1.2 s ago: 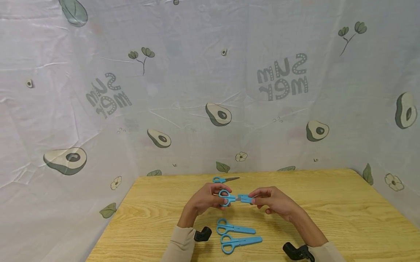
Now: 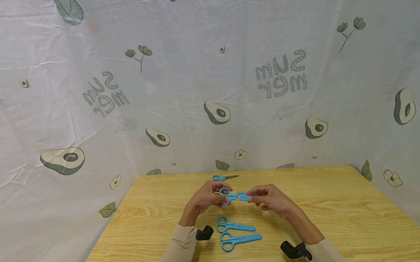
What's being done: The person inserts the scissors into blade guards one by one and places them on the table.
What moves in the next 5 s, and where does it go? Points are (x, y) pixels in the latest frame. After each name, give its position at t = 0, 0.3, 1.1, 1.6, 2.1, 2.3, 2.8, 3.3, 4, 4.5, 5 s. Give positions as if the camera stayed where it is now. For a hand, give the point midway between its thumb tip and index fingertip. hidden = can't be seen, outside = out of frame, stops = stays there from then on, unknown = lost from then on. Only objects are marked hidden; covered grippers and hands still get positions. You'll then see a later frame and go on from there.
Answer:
blue-handled scissors: (232, 196) (233, 197) (234, 198) (234, 199) (235, 200) (235, 200) (234, 200) (235, 201) (233, 204) (231, 207) (230, 207)
blue blade guard: (245, 198) (246, 199) (245, 199) (246, 199) (246, 200) (245, 200) (245, 201) (246, 203) (245, 206) (243, 208) (241, 209)
left hand: (234, 195) (236, 196) (236, 197) (236, 197) (237, 198) (238, 199) (238, 200) (236, 199) (233, 201) (230, 203) (228, 203)
right hand: (251, 196) (252, 197) (251, 198) (251, 198) (251, 198) (250, 199) (249, 199) (251, 201) (251, 204) (250, 206) (248, 208)

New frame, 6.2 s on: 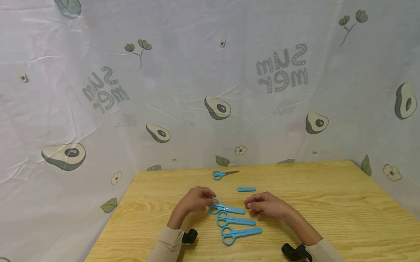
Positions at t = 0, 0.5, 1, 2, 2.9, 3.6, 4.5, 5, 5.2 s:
left hand: (220, 200) (219, 199) (215, 196) (212, 190) (214, 187) (215, 183) (218, 177) (219, 175) (220, 174)
right hand: (250, 204) (256, 202) (266, 200) (272, 198) (273, 193) (273, 187) (264, 185) (256, 184) (254, 185)

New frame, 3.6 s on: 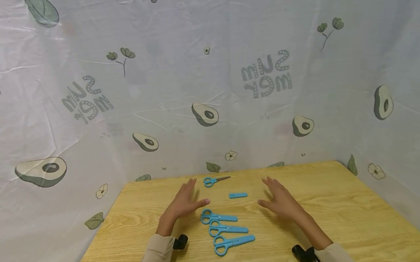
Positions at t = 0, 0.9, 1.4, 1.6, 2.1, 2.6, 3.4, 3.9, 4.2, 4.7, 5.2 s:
left hand: (206, 189) (208, 184) (210, 181) (211, 180) (212, 176) (216, 180) (216, 182) (216, 181) (216, 182) (214, 187) (213, 188)
right hand: (263, 191) (254, 189) (247, 189) (245, 190) (243, 190) (242, 194) (240, 196) (240, 194) (241, 197) (241, 196) (244, 196)

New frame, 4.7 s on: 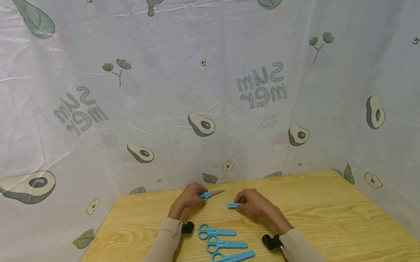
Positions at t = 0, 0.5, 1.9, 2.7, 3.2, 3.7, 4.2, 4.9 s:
blue-handled scissors: (209, 194) (208, 195) (202, 200) (202, 200) (201, 203) (199, 206) stops
blue blade guard: (236, 205) (239, 205) (249, 208) (253, 210) stops
left hand: (211, 198) (210, 199) (204, 199) (203, 199) (202, 202) (200, 205) stops
right hand: (239, 207) (242, 207) (253, 209) (257, 212) stops

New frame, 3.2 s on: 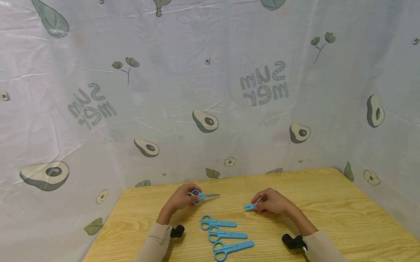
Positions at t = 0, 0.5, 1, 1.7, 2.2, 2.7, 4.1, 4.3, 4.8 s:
blue-handled scissors: (204, 196) (201, 199) (200, 200) (199, 200) (197, 198) (196, 198) (197, 195) stops
blue blade guard: (252, 207) (251, 206) (254, 208) (253, 207) (255, 208) (256, 207) (258, 200) (260, 197) (265, 199)
left hand: (205, 195) (203, 198) (201, 199) (200, 199) (198, 198) (198, 198) (198, 194) stops
right hand: (257, 206) (256, 204) (259, 206) (259, 206) (260, 206) (262, 205) (264, 199) (266, 195) (271, 197)

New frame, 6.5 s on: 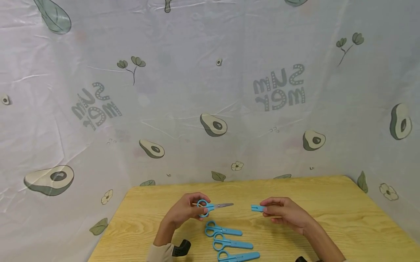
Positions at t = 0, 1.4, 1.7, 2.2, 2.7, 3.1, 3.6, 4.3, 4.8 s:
blue-handled scissors: (212, 207) (222, 212) (223, 213) (225, 215) (227, 215) (227, 214) (229, 215) stops
blue blade guard: (259, 208) (253, 212) (252, 213) (250, 215) (249, 214) (248, 215) stops
left hand: (213, 206) (222, 210) (224, 211) (226, 212) (227, 212) (227, 212) (229, 213) stops
right hand: (266, 206) (260, 210) (259, 211) (257, 213) (256, 213) (255, 214) (253, 214) stops

